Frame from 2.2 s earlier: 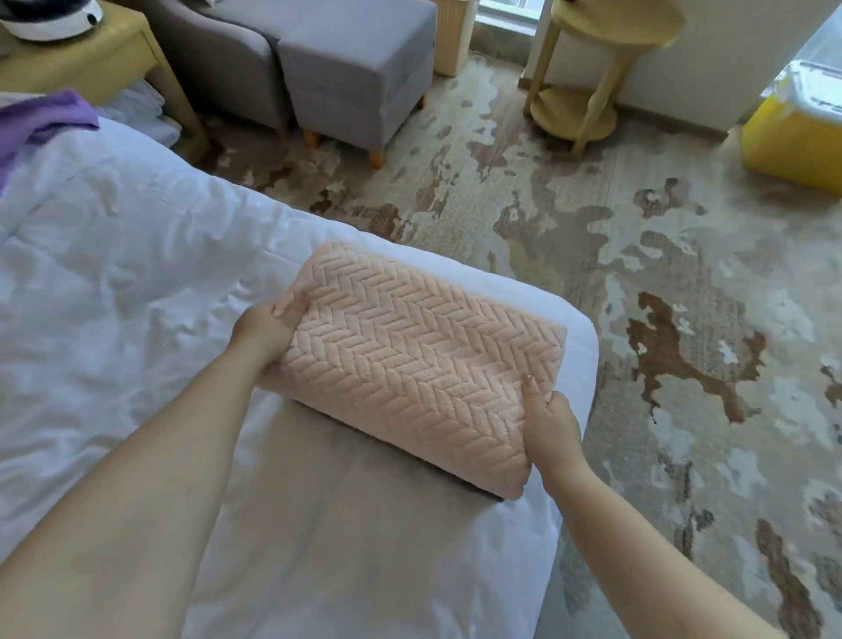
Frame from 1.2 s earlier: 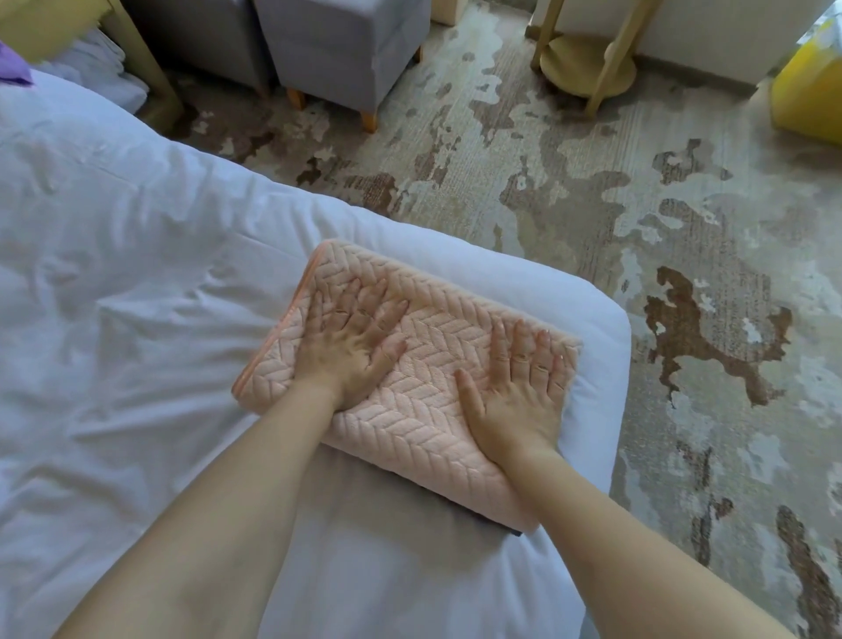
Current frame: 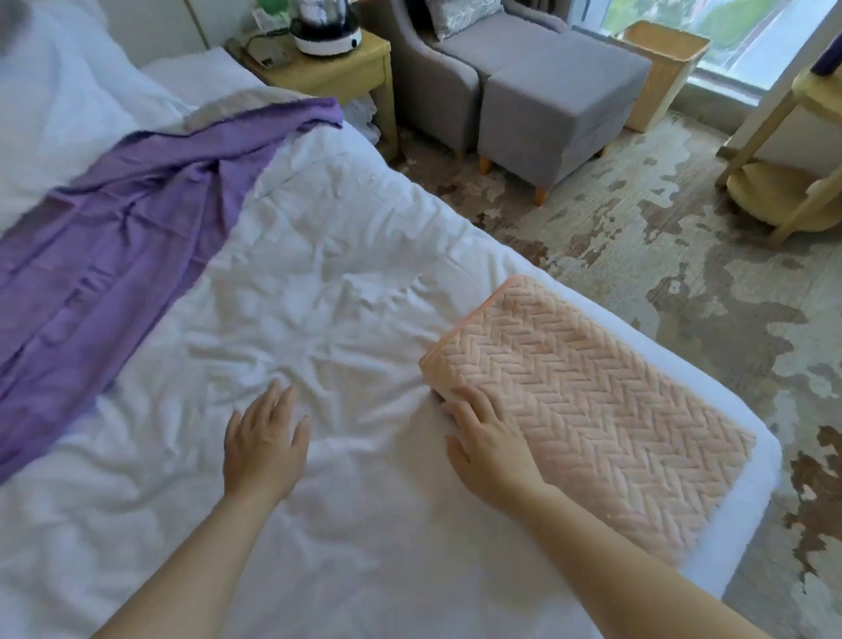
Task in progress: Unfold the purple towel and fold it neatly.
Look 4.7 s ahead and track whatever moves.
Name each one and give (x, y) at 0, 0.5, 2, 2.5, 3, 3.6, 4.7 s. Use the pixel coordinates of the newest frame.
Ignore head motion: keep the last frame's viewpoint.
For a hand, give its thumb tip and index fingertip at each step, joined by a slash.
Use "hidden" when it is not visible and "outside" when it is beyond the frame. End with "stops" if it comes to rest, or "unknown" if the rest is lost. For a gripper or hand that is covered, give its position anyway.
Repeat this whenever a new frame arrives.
purple towel with yellow band: (118, 250) (118, 250) outside hidden hidden hidden hidden
left hand: (302, 417)/(289, 387) (175, 443)/(152, 428) (203, 535)/(157, 506) outside unknown
right hand: (453, 435)/(446, 402) (296, 405)/(293, 383) (242, 477)/(254, 478) (67, 466)/(87, 477) unknown

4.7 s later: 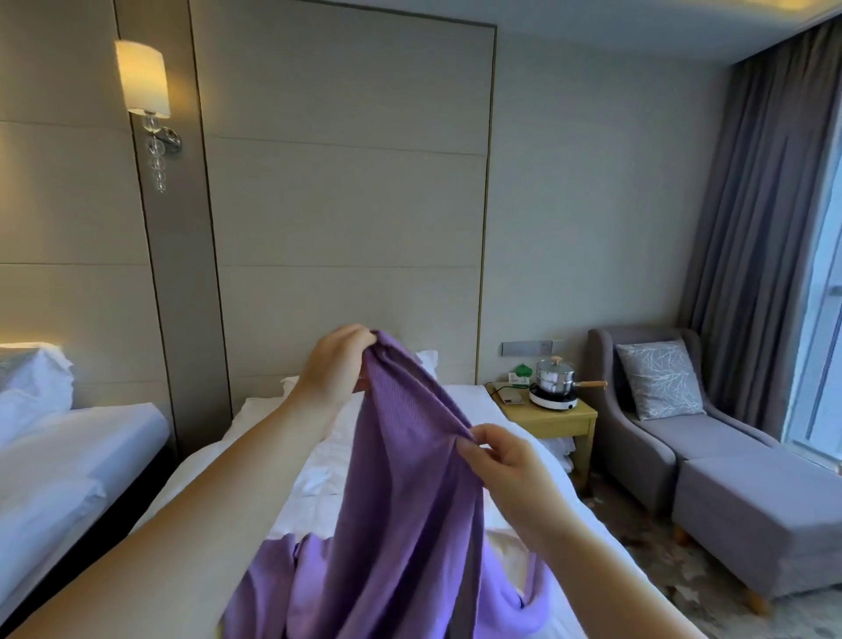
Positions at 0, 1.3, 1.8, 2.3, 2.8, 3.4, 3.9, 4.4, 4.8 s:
purple towel with yellow band: (401, 507) (407, 487) (445, 555) (405, 481) (389, 493) (428, 571) (418, 531) (406, 531) (405, 538)
left hand: (375, 334)/(387, 339) (323, 314)/(313, 325) (468, 432)/(472, 439) (376, 294)/(381, 304) (329, 313)/(343, 314) (465, 475)/(461, 481) (440, 401)/(457, 408) (406, 399)/(428, 395) (417, 427)/(441, 428)
right hand: (455, 443)/(451, 458) (506, 413)/(502, 420) (481, 442)/(478, 444) (503, 502)/(489, 499) (511, 472)/(495, 468) (473, 468)/(454, 462) (460, 462)/(452, 452) (449, 474)/(467, 474) (457, 452)/(475, 457)

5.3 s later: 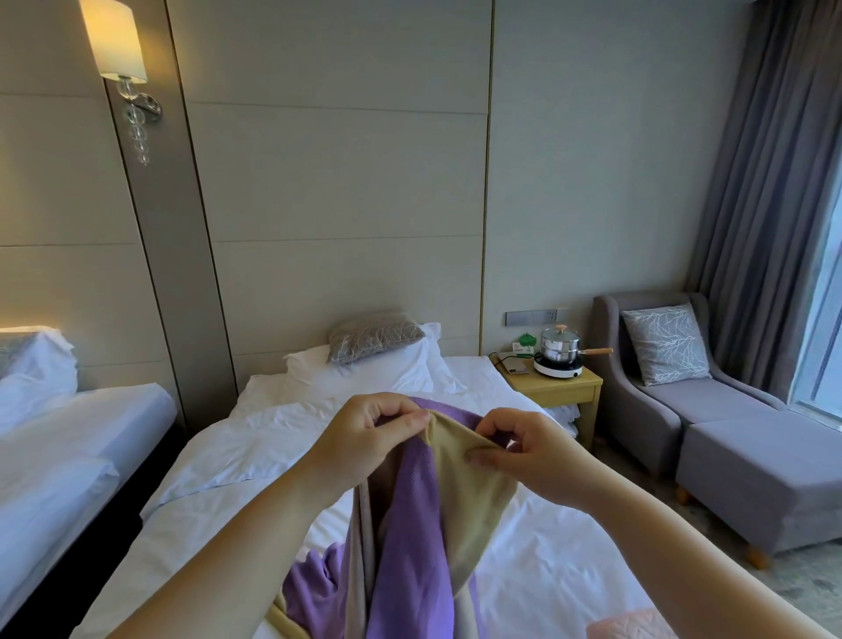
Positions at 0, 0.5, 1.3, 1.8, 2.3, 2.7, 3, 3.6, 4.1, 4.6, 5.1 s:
purple towel with yellow band: (414, 534) (404, 544) (389, 545) (394, 564) (391, 553) (372, 518) (361, 496) (347, 482) (377, 542) (373, 504) (369, 486)
left hand: (431, 416)/(428, 438) (382, 436)/(359, 438) (425, 412)/(433, 412) (436, 431)/(437, 410) (417, 387)/(424, 399) (392, 332)/(408, 343) (366, 291)/(384, 298) (249, 284)/(269, 293) (423, 422)/(401, 409) (418, 353)/(413, 339) (364, 318)/(354, 304)
right hand: (467, 455)/(473, 453) (441, 445)/(470, 449) (440, 446)/(446, 442) (424, 427)/(427, 423) (410, 451)/(405, 430) (389, 455)/(404, 435) (369, 486)/(380, 489) (424, 374)/(425, 393) (428, 432)/(418, 420) (419, 454)/(413, 452) (440, 421)/(438, 432)

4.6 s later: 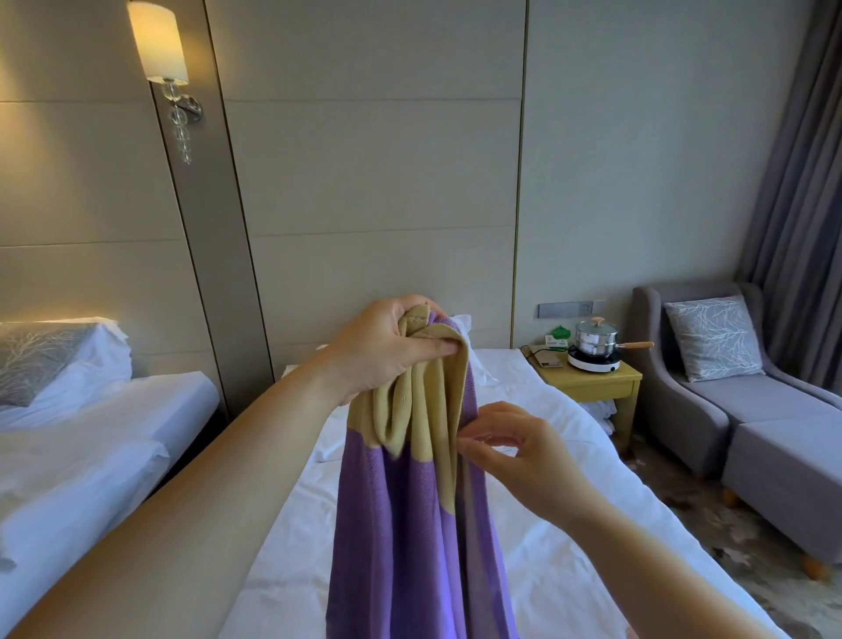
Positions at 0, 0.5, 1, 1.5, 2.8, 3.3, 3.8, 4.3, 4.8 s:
purple towel with yellow band: (414, 494) (410, 476) (434, 520) (424, 499) (417, 491) (442, 571) (434, 545) (426, 519) (456, 564)
left hand: (459, 344)/(454, 330) (404, 308)/(394, 294) (476, 418)/(473, 390) (461, 347)/(456, 347) (363, 307)/(363, 306) (482, 449)/(464, 456) (466, 391)/(461, 398) (433, 339)/(433, 342) (482, 439)/(489, 421)
right hand: (459, 446)/(453, 444) (479, 413)/(478, 424) (451, 390)/(448, 399) (472, 428)/(471, 421) (500, 389)/(504, 404) (463, 426)/(458, 441) (505, 463)/(485, 464) (477, 515)/(481, 518) (474, 431)/(473, 452)

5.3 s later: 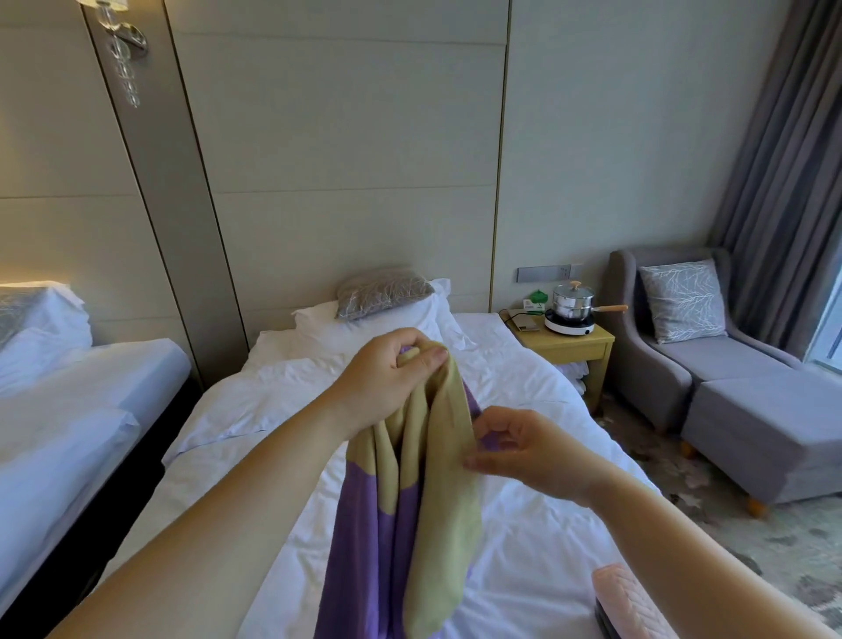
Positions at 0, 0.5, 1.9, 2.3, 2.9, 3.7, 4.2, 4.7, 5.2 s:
purple towel with yellow band: (408, 501) (395, 485) (414, 518) (440, 526) (426, 525) (419, 524) (428, 527) (427, 525) (428, 521)
left hand: (444, 347)/(435, 365) (376, 301)/(378, 317) (441, 407)/(451, 386) (478, 413)/(485, 420) (467, 412)/(486, 414) (426, 383)/(444, 361) (439, 398)/(462, 347) (452, 424)/(446, 347) (458, 389)/(470, 399)
right hand: (463, 463)/(463, 450) (470, 476)/(489, 476) (463, 426)/(483, 424) (473, 427)/(491, 428) (468, 409)/(468, 394) (463, 436)/(438, 402) (456, 410)/(450, 402) (454, 409)/(451, 398) (457, 406)/(457, 396)

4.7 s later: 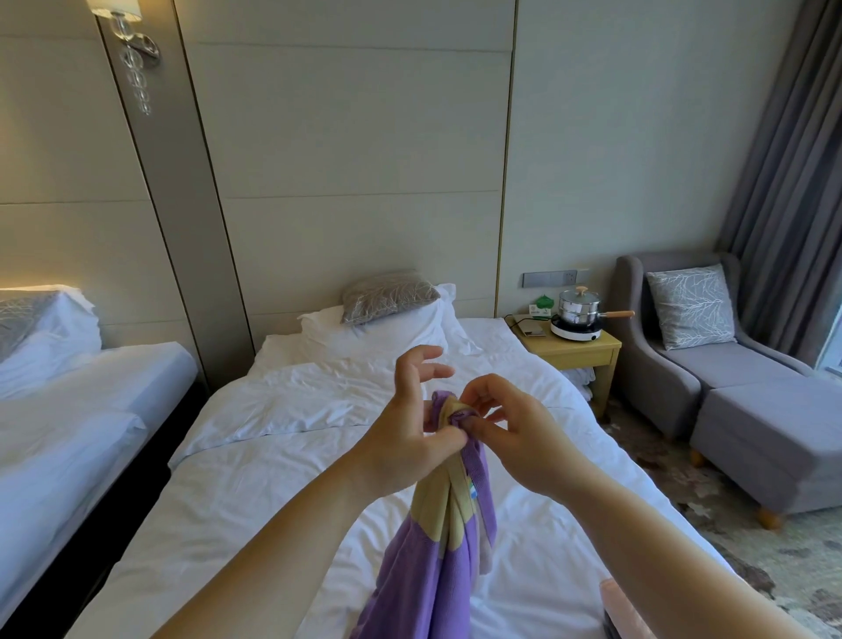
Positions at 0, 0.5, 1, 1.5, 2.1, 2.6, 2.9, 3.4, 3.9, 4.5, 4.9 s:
purple towel with yellow band: (434, 534) (435, 529) (418, 467) (390, 419) (401, 441) (386, 493) (386, 496) (386, 521) (410, 390) (413, 405) (407, 575)
left hand: (459, 431)/(453, 354) (465, 396)/(477, 407) (409, 335)/(427, 313) (335, 228)/(348, 212) (319, 240)/(327, 221) (336, 282)/(343, 263) (327, 275)/(329, 253) (269, 332)/(274, 315) (188, 248)/(189, 245) (194, 258)/(192, 246) (257, 488)/(261, 496)
right hand: (460, 416)/(458, 406) (464, 414)/(464, 404) (441, 423)/(415, 409) (407, 368)/(407, 388) (505, 448)/(496, 453) (476, 531)/(459, 529) (471, 578)/(467, 576) (538, 562)/(527, 569) (619, 244)/(605, 236) (603, 266)/(594, 251) (540, 477)/(555, 484)

